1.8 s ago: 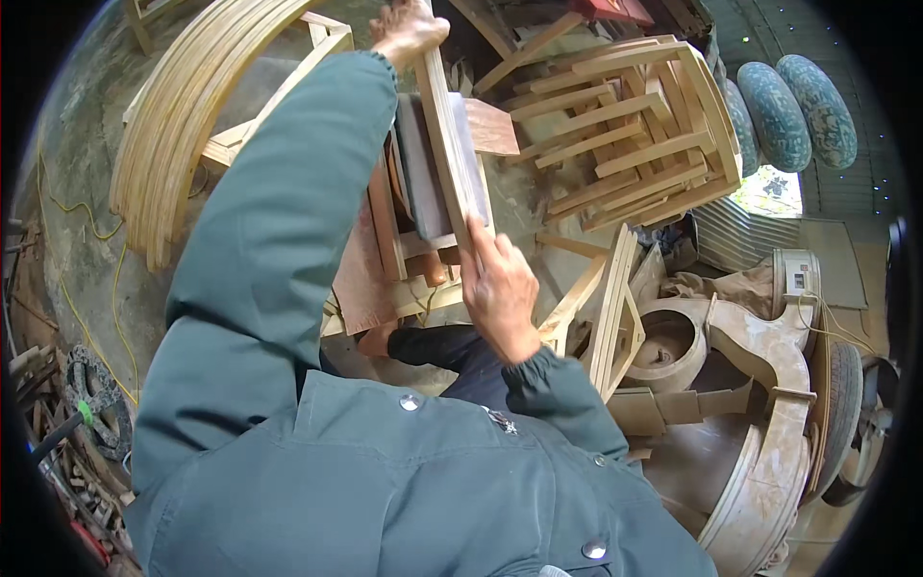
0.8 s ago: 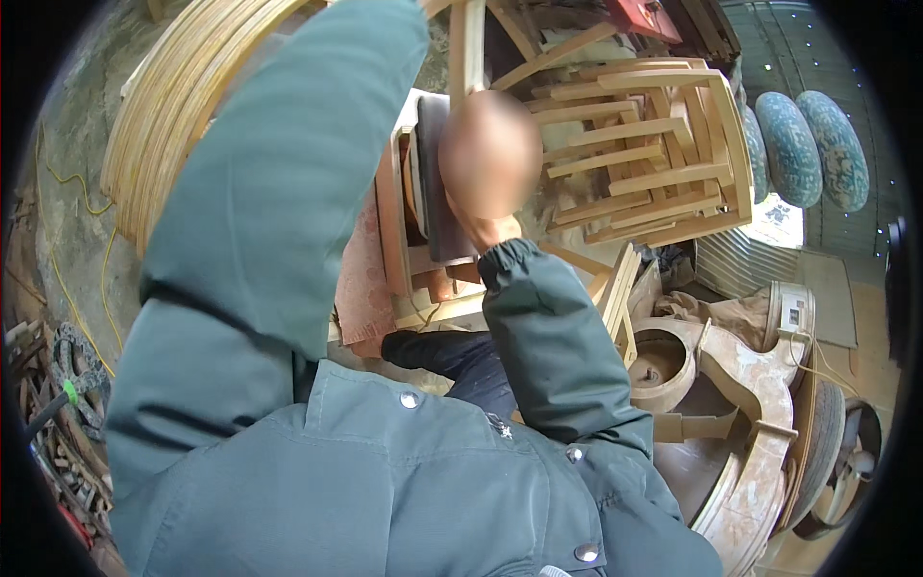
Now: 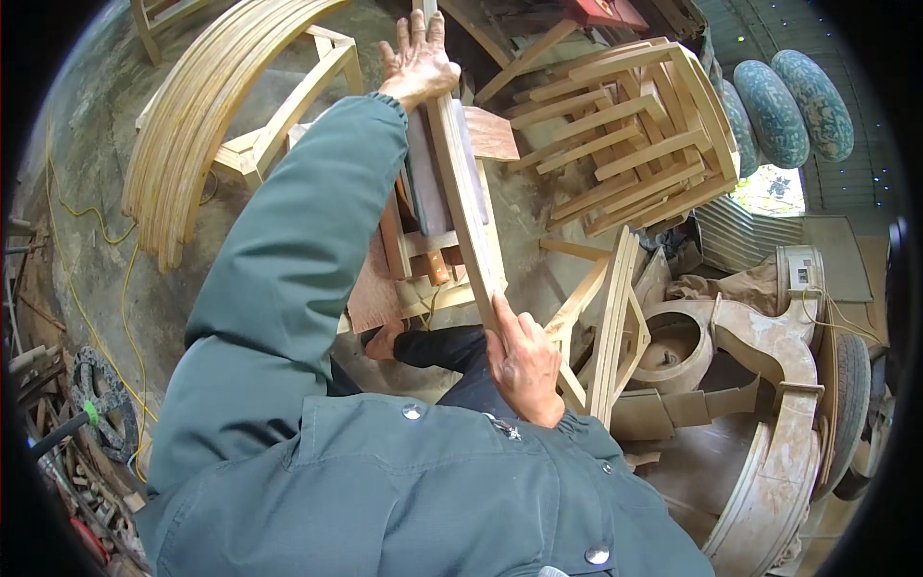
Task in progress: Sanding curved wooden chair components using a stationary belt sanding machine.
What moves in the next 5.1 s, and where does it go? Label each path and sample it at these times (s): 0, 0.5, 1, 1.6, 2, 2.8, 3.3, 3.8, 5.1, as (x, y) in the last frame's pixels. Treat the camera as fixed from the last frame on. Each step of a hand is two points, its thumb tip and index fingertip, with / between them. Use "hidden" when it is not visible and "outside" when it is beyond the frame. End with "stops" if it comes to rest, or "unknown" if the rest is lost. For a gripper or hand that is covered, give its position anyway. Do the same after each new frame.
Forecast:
curved wooden chair rail: (451, 166) (439, 102) (446, 128) (490, 259) (501, 337) (488, 283) (460, 190) (500, 309) (500, 281)
left hand: (445, 58)/(432, 8) (439, 28)/outside (447, 40)/outside (464, 120)/(447, 64) (472, 191)/(448, 132) (443, 78)/(422, 29) (415, 8)/outside (446, 106)/(420, 56) (447, 71)/(430, 27)
right hand: (491, 329)/(497, 286) (456, 197)/(462, 159) (469, 228)/(476, 188) (544, 446)/(550, 410) (556, 498)/(571, 465) (552, 472)/(566, 446) (519, 380)/(534, 343) (569, 492)/(581, 468) (536, 420)/(563, 396)

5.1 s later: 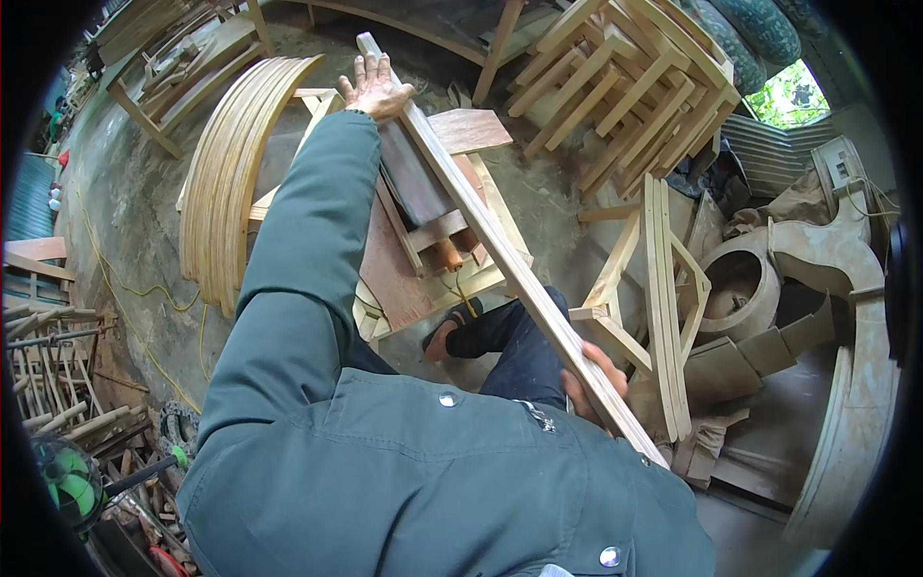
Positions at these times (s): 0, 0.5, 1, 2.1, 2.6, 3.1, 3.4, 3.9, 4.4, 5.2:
curved wooden chair rail: (498, 245) (574, 332) (545, 319) (481, 235) (590, 311) (657, 203) (602, 196) (565, 59) (459, 40) (437, 31)
left hand: (408, 86)/(381, 56) (465, 168)/(428, 132) (463, 177)/(428, 135) (403, 87)/(378, 55) (468, 169)/(432, 136) (537, 209)/(528, 156) (499, 154)/(491, 139) (523, 125)/(504, 114) (472, 81)/(451, 72) (449, 58)/(429, 53)
right hand: (566, 375)/(585, 343) (711, 513)/(739, 473) (635, 447)/(652, 427) (534, 352)/(557, 325) (723, 466)/(753, 427) unknown

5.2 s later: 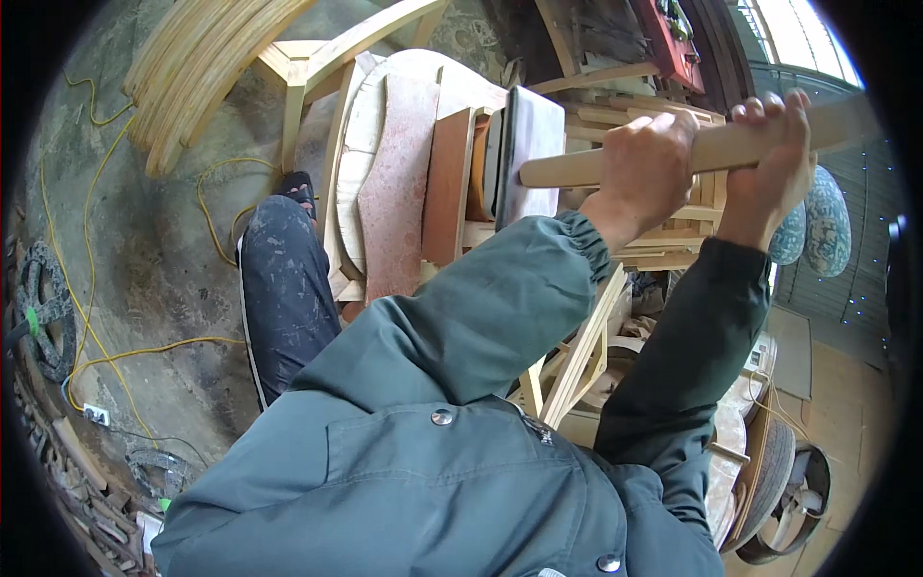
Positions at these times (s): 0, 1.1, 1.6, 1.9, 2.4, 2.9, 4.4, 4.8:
curved wooden chair rail: (717, 147) (698, 330) (681, 399) (674, 424) (664, 388) (614, 362) (738, 369) (703, 337)
left hand: (684, 155)/(681, 135) (647, 293)/(655, 286) (640, 344)/(673, 329) (623, 327)/(647, 314) (617, 272)/(624, 255) (594, 242)/(608, 231) (702, 272)/(673, 279) (675, 268)/(650, 264)
right hand: (789, 98)/(788, 93) (758, 340)/(744, 338) (713, 491)/(726, 457) (689, 510)/(713, 481) (668, 486)/(686, 461) (604, 444)/(628, 432) (610, 487)/(634, 451) (598, 447)/(610, 426)

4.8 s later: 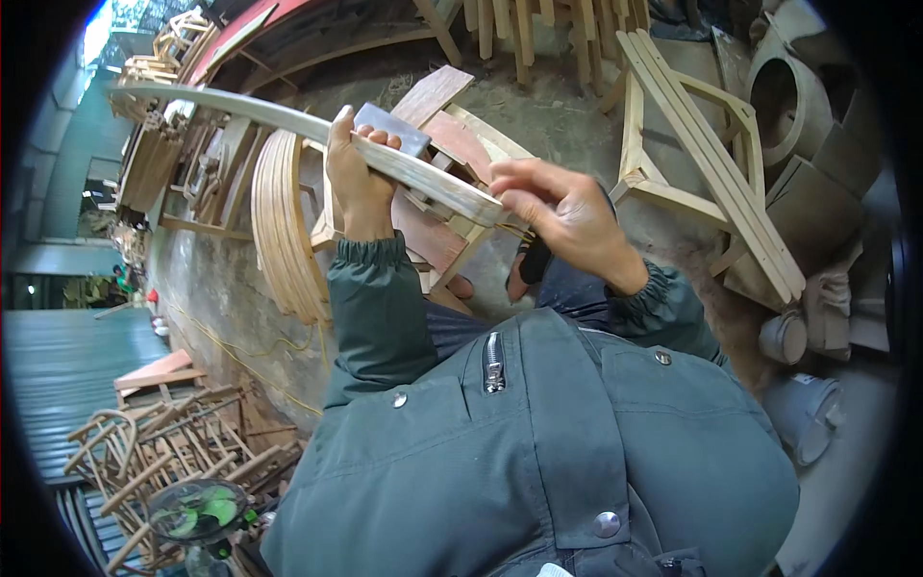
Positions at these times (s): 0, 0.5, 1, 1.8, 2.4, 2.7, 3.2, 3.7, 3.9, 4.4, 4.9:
curved wooden chair rail: (317, 130) outside (548, 144) (483, 155) (452, 147) (419, 133) (410, 126) (495, 174) (463, 164) (410, 138) (384, 121)
left hand: (343, 110)/(352, 123) (428, 112)/(402, 103) (500, 149)/(483, 128) (426, 139)/(420, 128) (399, 117)/(388, 113) (370, 106)/(368, 106) (354, 107)/(353, 105) (433, 127)/(403, 117) (403, 124)/(382, 115) (361, 108)/(354, 102) (351, 111)/(350, 98)
right hand: (507, 200)/(491, 174) (643, 247)/(636, 106) (732, 276)/(701, 157) (601, 242)/(595, 187) (528, 204)/(516, 158) (476, 174)/(459, 131) (463, 165)/(445, 122) (628, 287)/(619, 234) (583, 259)/(567, 202) (483, 194)/(455, 156) (420, 159)/(392, 131)

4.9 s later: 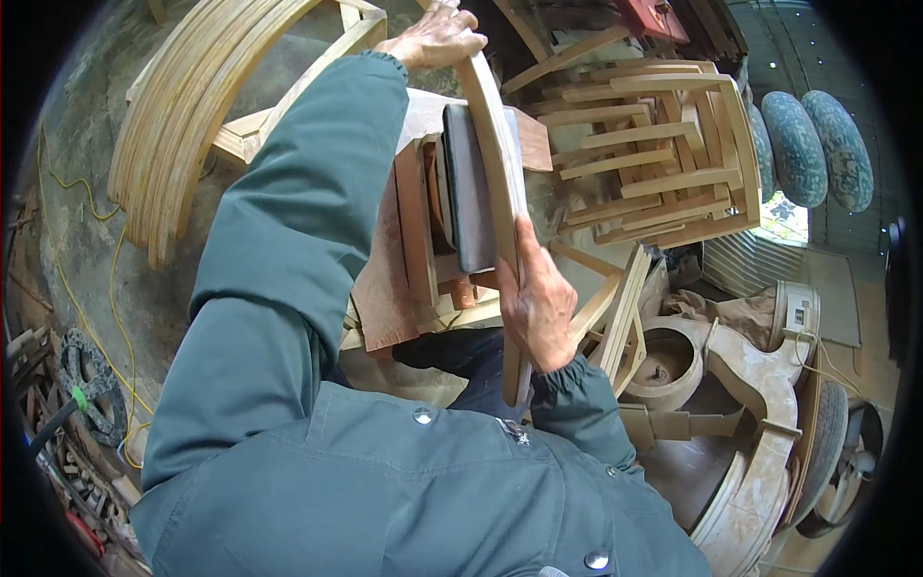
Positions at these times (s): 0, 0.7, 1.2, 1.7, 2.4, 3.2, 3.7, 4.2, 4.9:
curved wooden chair rail: (498, 151) (480, 81) (491, 130) (534, 260) (535, 167) (573, 371) (566, 307) (521, 218) (551, 331)
left hand: (459, 64)/(474, 48) (481, 41)/(481, 25) (510, 120)/(494, 80) (558, 316)/(554, 258) (532, 338)/(534, 301) (570, 360)/(536, 314) (553, 346)/(548, 327) (514, 277)/(534, 286) (555, 327)/(558, 327)
right hand: (504, 268)/(525, 216) (478, 92)/(492, 55) (498, 213)/(514, 160) (537, 378)/(563, 352) (519, 258)/(560, 204) (536, 508)/(570, 474) (546, 467)/(576, 420) (527, 351)/(539, 295) (582, 499)/(597, 458)

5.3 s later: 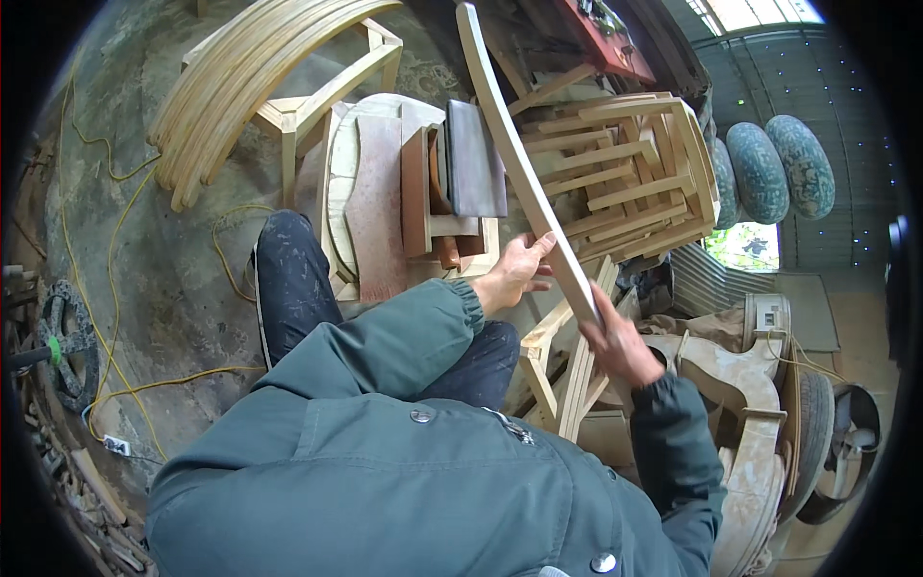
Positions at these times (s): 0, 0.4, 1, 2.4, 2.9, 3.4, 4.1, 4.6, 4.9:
curved wooden chair rail: (531, 195) (508, 145) (595, 354) (655, 299) (648, 287) (658, 302) (562, 312) (543, 337) (522, 355)
left hand: (549, 231)/(547, 241) (547, 237)/(532, 206) (560, 314)/(574, 307) (607, 278)/(603, 250) (601, 241)/(608, 222) (593, 249)/(606, 234) (554, 320)/(567, 314) (603, 289)/(572, 214) (609, 312)/(593, 250)
right hand: (585, 327)/(592, 282) (607, 296)/(610, 239) (678, 483)/(686, 445) (803, 421)/(815, 389) (712, 447)/(720, 419) (718, 445)/(721, 431) (580, 448)/(587, 427) (509, 469)/(504, 454) (490, 473)/(482, 458)

